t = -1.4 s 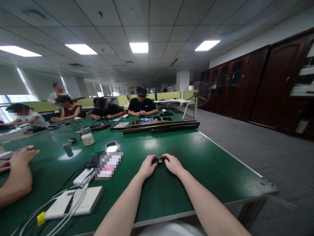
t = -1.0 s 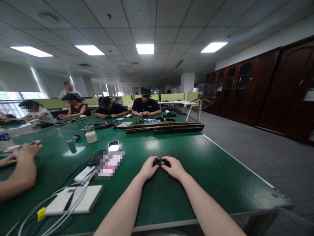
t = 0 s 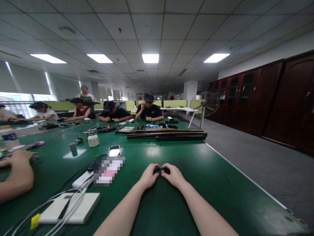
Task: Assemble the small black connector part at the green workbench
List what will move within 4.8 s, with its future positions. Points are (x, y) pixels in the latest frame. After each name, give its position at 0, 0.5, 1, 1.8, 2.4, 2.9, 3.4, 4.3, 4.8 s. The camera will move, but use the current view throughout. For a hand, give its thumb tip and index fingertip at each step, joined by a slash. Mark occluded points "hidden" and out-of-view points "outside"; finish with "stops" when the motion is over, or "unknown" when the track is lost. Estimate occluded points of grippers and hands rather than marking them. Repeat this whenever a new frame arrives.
small silver-white insert: (162, 171) (162, 169) (162, 170) (162, 169) (163, 169) (165, 166) (168, 164) (171, 161) (172, 161)
right hand: (163, 174)/(161, 169) (163, 172)/(162, 166) (163, 173)/(162, 169) (162, 172)/(161, 168) (164, 170)/(163, 166) (165, 168)/(164, 164) (168, 165)/(167, 162) (172, 162)/(170, 159) (174, 162)/(171, 158)

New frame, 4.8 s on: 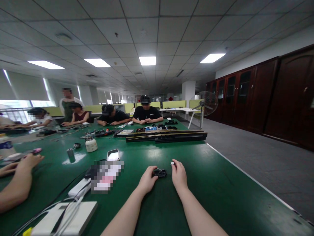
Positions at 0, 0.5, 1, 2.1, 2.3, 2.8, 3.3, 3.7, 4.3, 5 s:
small silver-white insert: (172, 163) (166, 168) hidden (160, 175) (160, 174) (160, 176) (161, 175) (160, 176) (161, 174) (162, 173)
right hand: (174, 164)/(171, 160) (166, 169)/(164, 166) (163, 171)/(161, 169) (162, 176)/(161, 167) (163, 174)/(161, 168) (163, 173)/(161, 169) (163, 174)/(161, 170) (163, 173)/(162, 169) (163, 176)/(161, 171) (163, 175)/(161, 172)

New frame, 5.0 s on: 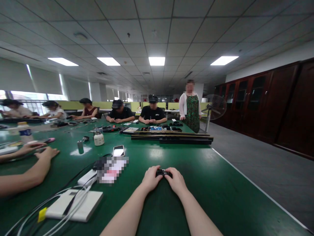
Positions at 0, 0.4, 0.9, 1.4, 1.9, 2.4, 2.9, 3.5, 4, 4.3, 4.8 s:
small silver-white insert: (165, 173) (166, 172) (166, 172) (170, 170) (174, 167) (177, 165) (178, 164) (176, 164) (167, 170) (166, 170) (165, 174)
right hand: (167, 175)/(164, 172) (167, 175)/(164, 172) (167, 175)/(164, 172) (171, 172)/(168, 167) (176, 168)/(173, 163) (178, 166)/(176, 161) (179, 166)/(176, 161) (178, 167)/(176, 162) (167, 173)/(166, 170) (167, 173)/(166, 170) (166, 178)/(165, 172)

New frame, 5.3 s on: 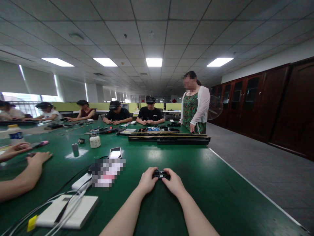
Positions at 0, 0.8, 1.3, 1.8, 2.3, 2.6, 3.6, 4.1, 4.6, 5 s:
small silver-white insert: (161, 176) (160, 176) (160, 175) (161, 177) (161, 174) (161, 176) (162, 175) (166, 170) (172, 167) (176, 164)
right hand: (164, 178)/(163, 171) (164, 178)/(161, 174) (164, 178)/(162, 173) (165, 178)/(162, 172) (163, 177)/(162, 174) (162, 179)/(161, 175) (163, 178)/(161, 174) (166, 173)/(165, 168) (172, 169)/(171, 164) (177, 166)/(176, 161)

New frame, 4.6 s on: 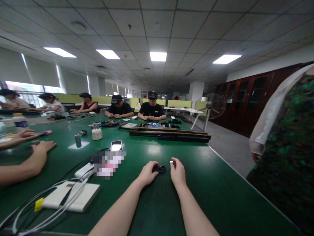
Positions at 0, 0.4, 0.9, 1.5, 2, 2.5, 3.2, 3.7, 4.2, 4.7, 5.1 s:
small silver-white insert: (172, 162) (176, 159) (176, 158) (161, 166) (160, 169) stops
right hand: (172, 164)/(171, 159) (177, 161)/(176, 157) (176, 160)/(176, 157) (162, 168)/(161, 165) (161, 172)/(159, 169) (162, 170)/(160, 167) (163, 172)/(162, 165) stops

